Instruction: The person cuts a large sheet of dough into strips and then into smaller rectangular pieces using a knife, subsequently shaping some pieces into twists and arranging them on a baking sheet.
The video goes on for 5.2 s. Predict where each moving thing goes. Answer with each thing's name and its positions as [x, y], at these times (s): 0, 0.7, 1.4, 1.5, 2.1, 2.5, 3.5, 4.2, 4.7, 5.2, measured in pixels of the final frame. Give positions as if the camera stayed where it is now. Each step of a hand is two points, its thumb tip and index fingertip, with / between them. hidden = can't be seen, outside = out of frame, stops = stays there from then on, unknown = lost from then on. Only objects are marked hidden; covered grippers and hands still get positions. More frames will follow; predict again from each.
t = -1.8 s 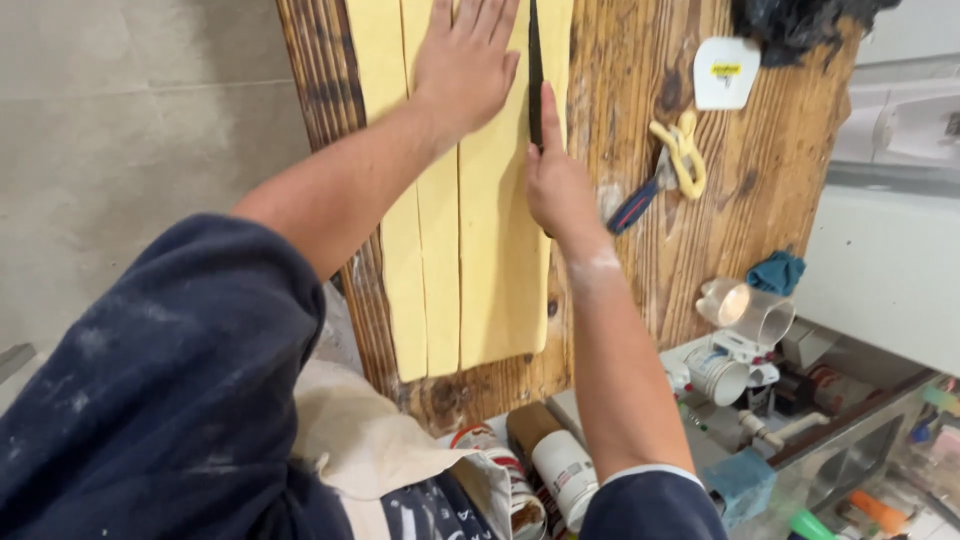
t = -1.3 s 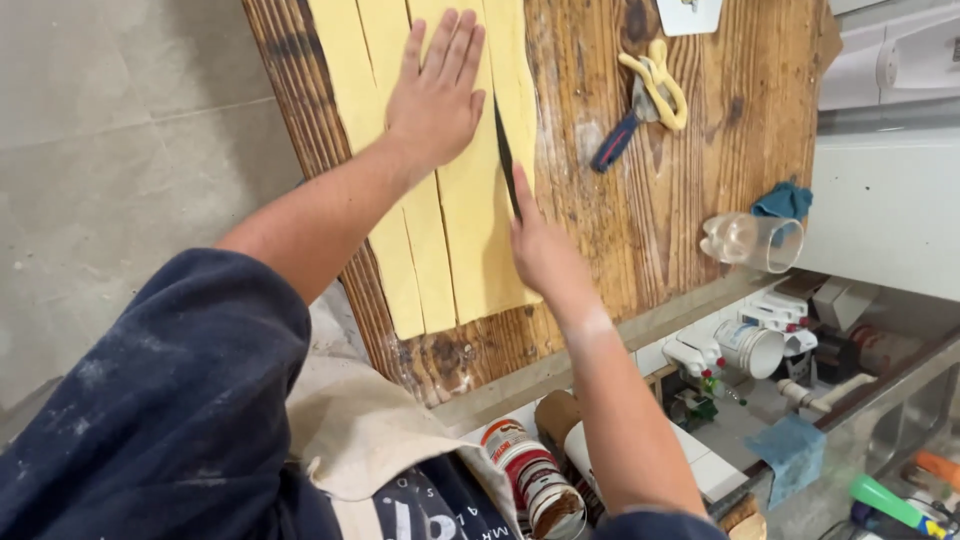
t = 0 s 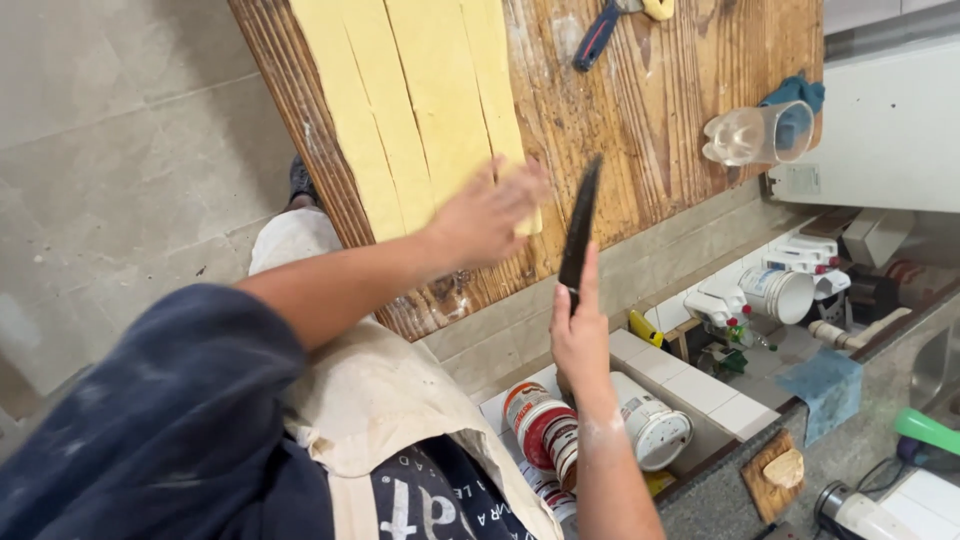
black kitchen knife: [574, 255] outside outside outside [502, 14] [513, 103] [520, 219] [604, 207] [578, 189] [578, 189]
long thin dough trimming: hidden hidden hidden hidden outside outside outside [517, 21] [551, 214] [428, 181]
left hand: [524, 238]/[540, 185] outside outside outside outside outside [530, 86]/[534, 35] [570, 90]/[570, 87] [787, 105]/[726, 147] [368, 221]/[400, 205]
right hand: [554, 287]/[585, 240] outside outside outside [494, 30]/outside [515, 123]/[524, 71] [517, 248]/[535, 206] [575, 241]/[616, 214] [468, 232]/[534, 169] [422, 202]/[403, 179]

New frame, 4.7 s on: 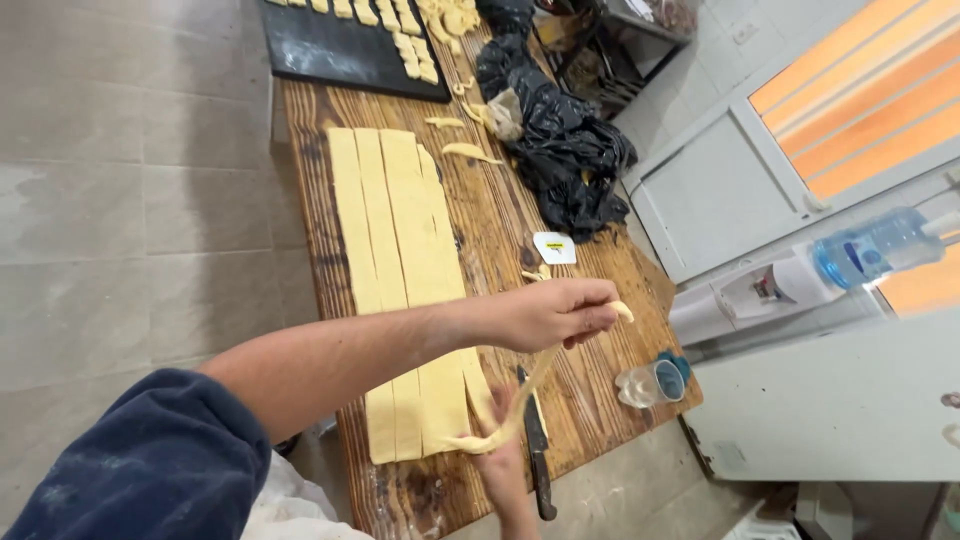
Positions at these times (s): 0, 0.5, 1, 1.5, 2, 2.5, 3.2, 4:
black kitchen knife: [537, 447] [537, 447] [537, 447] [537, 447] [521, 405] [498, 345] [537, 406] [538, 404]
long thin dough trimming: [531, 384] [446, 386] [360, 339] [274, 330] [374, 327] [465, 324] [297, 287] [393, 385]
left hand: [615, 314]/[601, 331] [418, 396]/[440, 384] [338, 315]/[359, 339] [299, 301]/[318, 321] [249, 342]/[256, 342] [491, 300]/[499, 309] [327, 266]/[307, 268] [358, 250]/[367, 264]
right hand: [467, 431]/[511, 389] [442, 398]/[433, 381] [320, 343]/[335, 353] unknown

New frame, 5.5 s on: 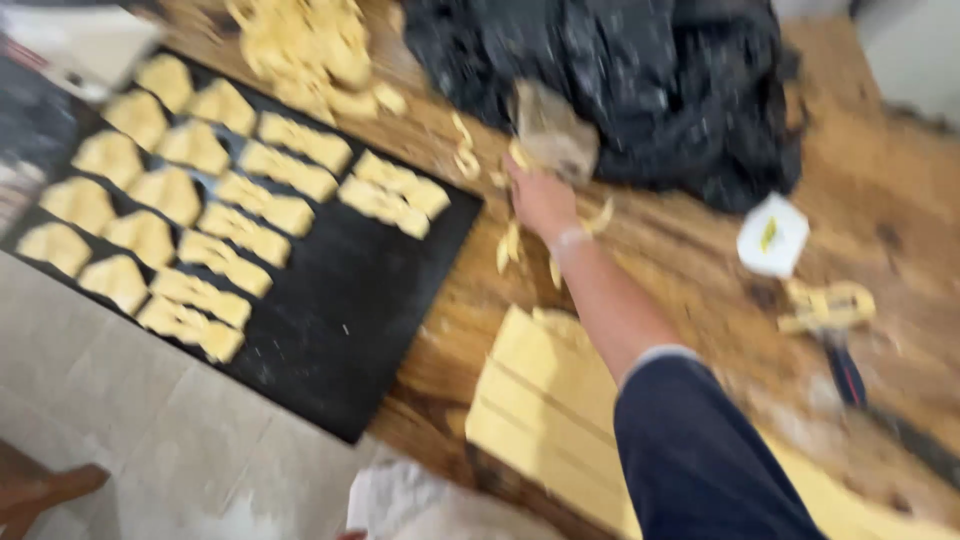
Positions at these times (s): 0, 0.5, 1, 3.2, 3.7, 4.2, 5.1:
looped dough scrap: [828, 307] [828, 307] [828, 307] [828, 307] [850, 317] [881, 353] [321, 401]
crescent-shaped dough scrap: [595, 222] [595, 222] [578, 240] [776, 316] [815, 310] hidden hidden
small dough scrap: [509, 246] [509, 246] [509, 246] [735, 333] [780, 334] hidden hidden
right hand: [513, 196]/[506, 171] [507, 263]/[528, 236] [555, 246]/[581, 233] [760, 306]/[800, 301] [813, 321]/[827, 323] [932, 349]/outside [301, 417]/[303, 374]

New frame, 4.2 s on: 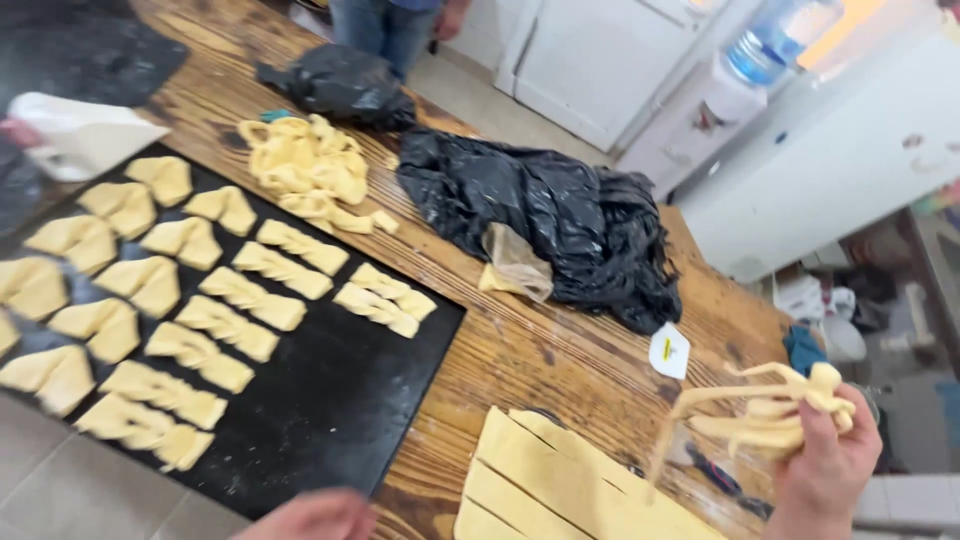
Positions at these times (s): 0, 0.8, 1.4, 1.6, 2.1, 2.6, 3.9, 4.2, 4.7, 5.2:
wide dough strip: [639, 535] [639, 535] [639, 535] [639, 535] [639, 535] [639, 535] [639, 535] [639, 535] outside [662, 533]
looped dough scrap: [780, 408] [432, 458] [437, 434] [468, 431] [451, 449] [412, 428] hidden hidden hidden hidden
left hand: [351, 523]/[374, 514] [365, 426]/[434, 433] [415, 395]/[461, 405] [415, 396]/[478, 432] [373, 417]/[436, 422] [412, 406]/[408, 390] [414, 511]/[427, 511] [488, 447]/[472, 412] [544, 456]/[499, 421] [530, 454]/[525, 434]
right hand: [809, 398]/[824, 392] [448, 459]/[444, 424] [403, 455]/[425, 425] [473, 400]/[470, 397] [443, 440]/[456, 431] [442, 422]/[436, 402] outside outside outside outside

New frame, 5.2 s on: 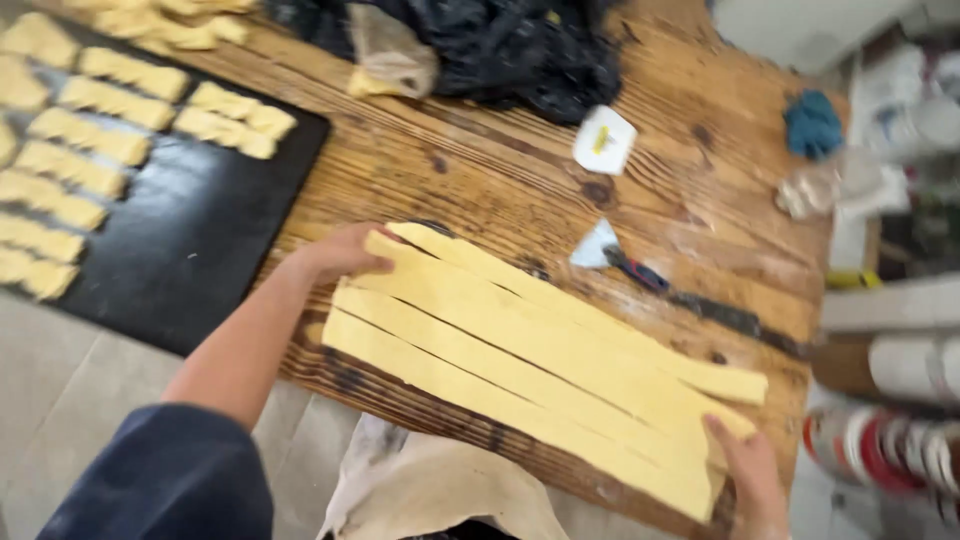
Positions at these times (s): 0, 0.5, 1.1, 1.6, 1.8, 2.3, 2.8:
wide dough strip: [547, 330] [556, 332] [553, 326] [577, 246] [581, 253] stops
narrow dough strip: [570, 305] [570, 305] [570, 305] [570, 305] [565, 308] [547, 308] [541, 307]
left hand: [393, 262]/[397, 246] [390, 273]/[389, 247] [330, 220]/[340, 194] [414, 165]/[400, 135] [441, 261]/[445, 229] [382, 262]/[391, 242] [424, 271]/[430, 247]
right hand: [709, 420]/[709, 415] [702, 420]/[703, 395] [822, 463]/[825, 434] [794, 365]/[823, 364] [708, 386]/[730, 357] [684, 415]/[702, 388] [675, 383]/[684, 348]

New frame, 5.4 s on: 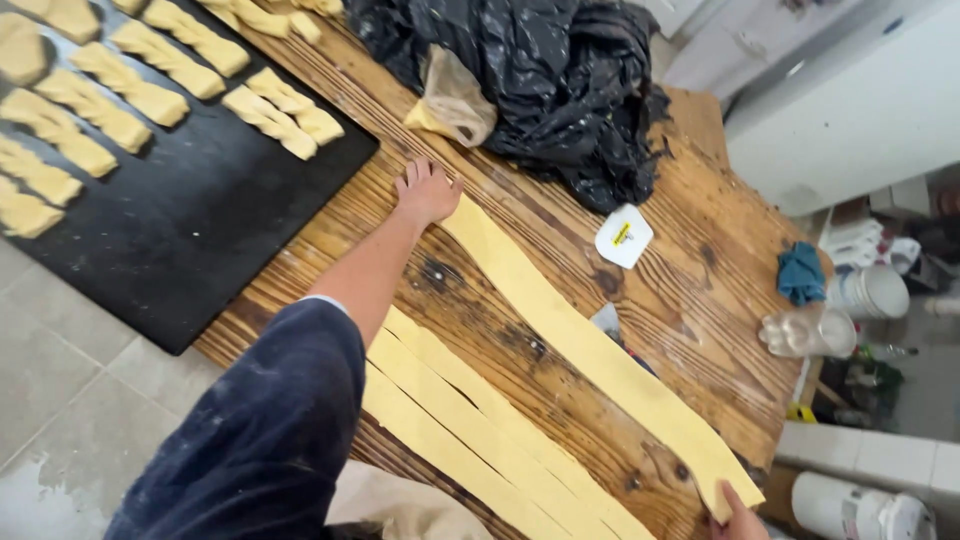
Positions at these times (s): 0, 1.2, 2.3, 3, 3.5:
wide dough strip: [588, 348] [563, 398] [483, 314] [474, 311] [469, 310]
left hand: [461, 180]/[439, 167] [435, 245]/[428, 228] [404, 255]/[410, 233] [439, 332]/[483, 286] [405, 288]/[437, 238]
right hand: [715, 483]/[724, 489] outside [566, 386]/[584, 386] [506, 341]/[529, 340] [511, 340]/[518, 343]

